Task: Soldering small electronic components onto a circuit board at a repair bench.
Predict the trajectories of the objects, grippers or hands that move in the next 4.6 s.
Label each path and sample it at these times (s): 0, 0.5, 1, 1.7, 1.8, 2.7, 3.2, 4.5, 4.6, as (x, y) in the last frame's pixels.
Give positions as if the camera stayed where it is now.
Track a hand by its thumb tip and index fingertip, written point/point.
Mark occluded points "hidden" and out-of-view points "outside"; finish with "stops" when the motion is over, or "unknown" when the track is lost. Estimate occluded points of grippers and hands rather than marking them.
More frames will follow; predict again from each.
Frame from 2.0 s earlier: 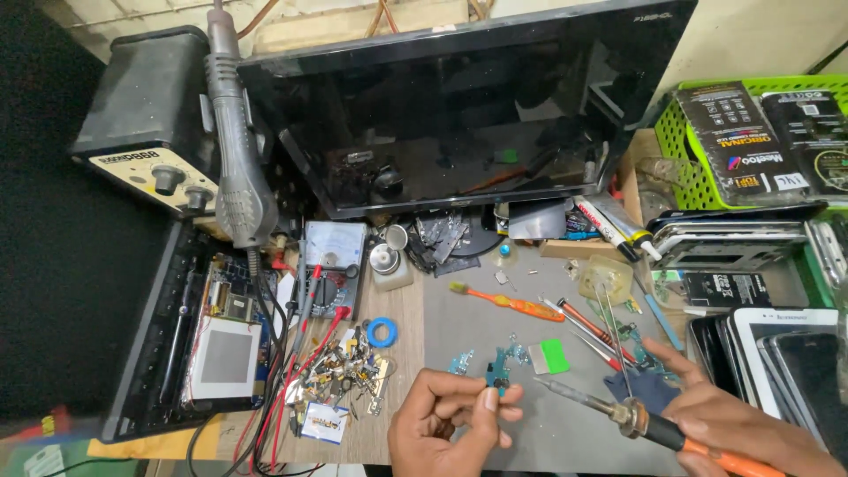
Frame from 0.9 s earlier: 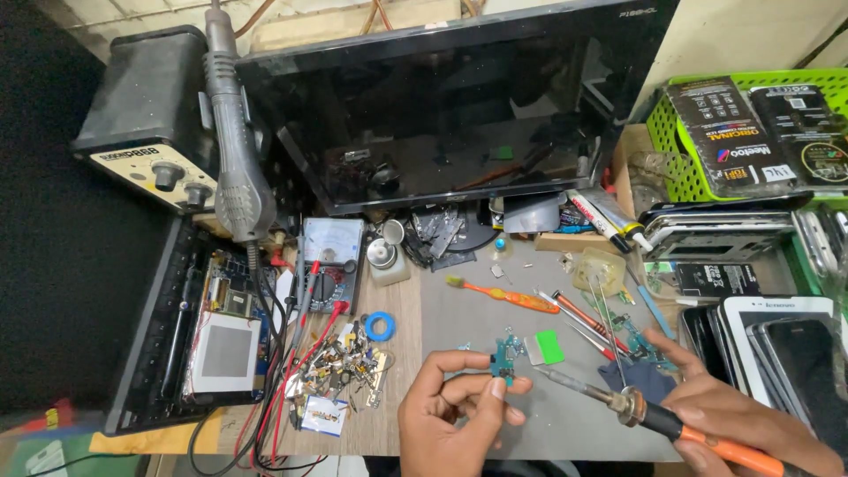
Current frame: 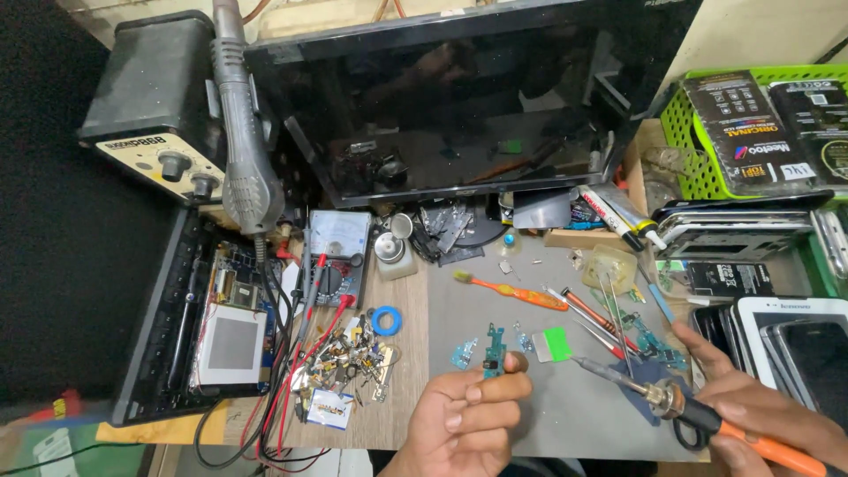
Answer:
small teal circuit board: (494, 354) (503, 357) (490, 191) outside outside outside (516, 300) (502, 391) (502, 390)
orange-handled soldering iron: (694, 412) (691, 409) (684, 400) (673, 372) (672, 369) (663, 368) (703, 420) (638, 426) (638, 425)
left hand: (488, 377)/(502, 365) (491, 366)/(491, 363) (465, 227)/(465, 212) (414, 101)/(416, 60) (399, 54)/(403, 6) outside (504, 322)/(499, 299) (493, 407)/(496, 378) (492, 407)/(495, 378)
right hand: (712, 413)/(696, 421) (718, 426)/(706, 386) (706, 406)/(693, 386) (686, 353)/(655, 360) (682, 352)/(648, 357) (676, 346)/(652, 307) (735, 440)/(728, 408) (658, 433)/(642, 408) (656, 433)/(639, 407)

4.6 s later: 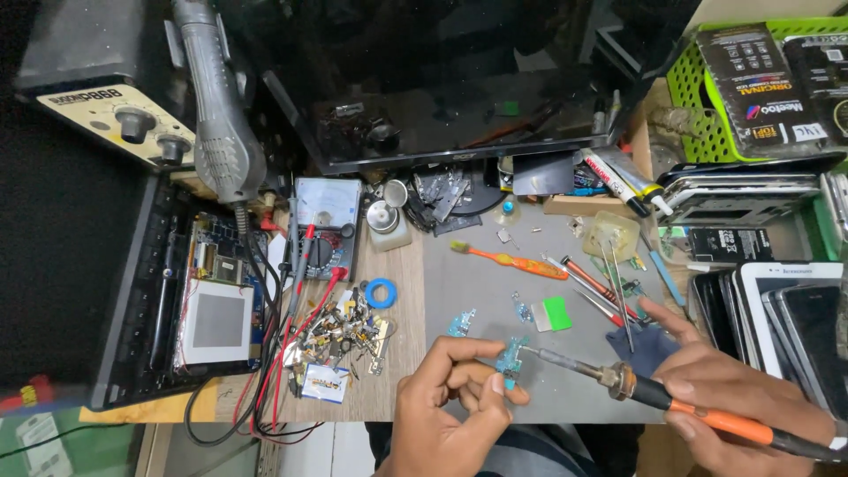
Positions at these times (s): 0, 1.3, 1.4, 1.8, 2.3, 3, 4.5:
small teal circuit board: (510, 360) (515, 348) (514, 348) (511, 341) stops
orange-handled soldering iron: (652, 392) (655, 384) (652, 382) (646, 379) (644, 377) (641, 380) (647, 373)
left hand: (501, 377)/(503, 348) (498, 368)/(505, 332) (499, 368)/(504, 333) (496, 363)/(501, 326) (498, 362)/(504, 325) (498, 361)/(503, 326) (501, 360)/(505, 331)
right hand: (669, 399)/(655, 374) (674, 399)/(659, 373) (670, 402)/(656, 372) (659, 402)/(648, 369) (660, 407)/(644, 368) (671, 406)/(653, 366) (680, 383)/(650, 356)

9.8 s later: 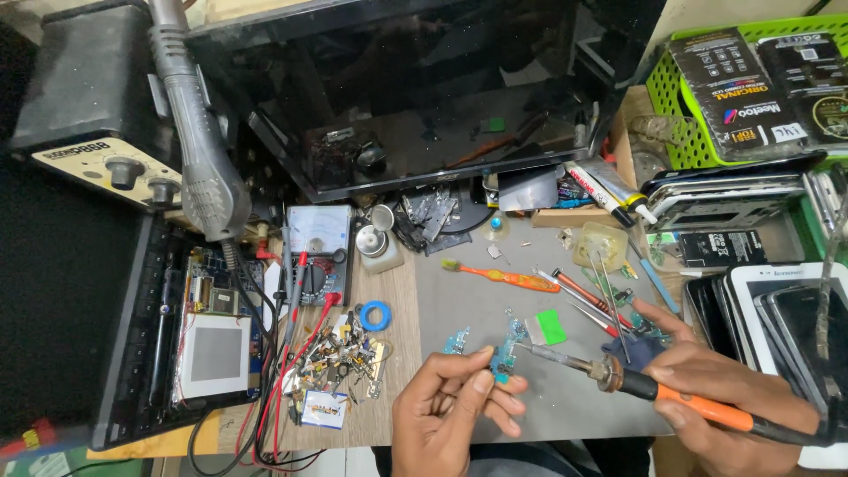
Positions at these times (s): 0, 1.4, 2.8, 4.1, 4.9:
right hand: (672, 401)/(644, 366) (668, 398)/(638, 367) (667, 396)/(632, 388) (653, 388)/(645, 370) (656, 389)/(645, 371)

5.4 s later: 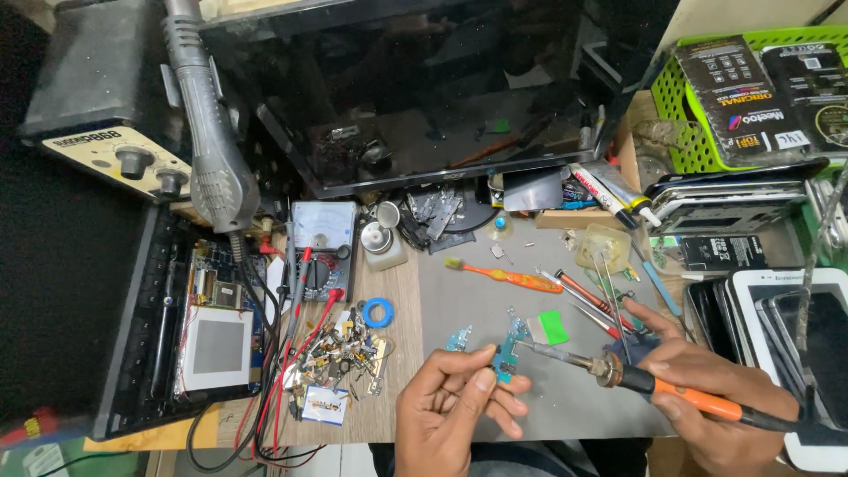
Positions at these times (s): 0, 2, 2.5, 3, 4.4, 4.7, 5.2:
small teal circuit board: (506, 359) (524, 361) (510, 339) (511, 344) (520, 357) stops
orange-handled soldering iron: (637, 379) (721, 390) (667, 379) (654, 367) stops
left hand: (488, 375)/(496, 351) (513, 363)/(506, 341) (500, 359)/(493, 333) (501, 355)/(501, 349) (507, 374)/(509, 361) (507, 374)/(507, 356) (504, 373)/(506, 355)
right hand: (663, 391)/(654, 368) (730, 378)/(720, 383) (679, 366)/(654, 356) (671, 370)/(654, 344) (680, 371)/(648, 371) (687, 372)/(660, 365) (680, 369)/(668, 360)

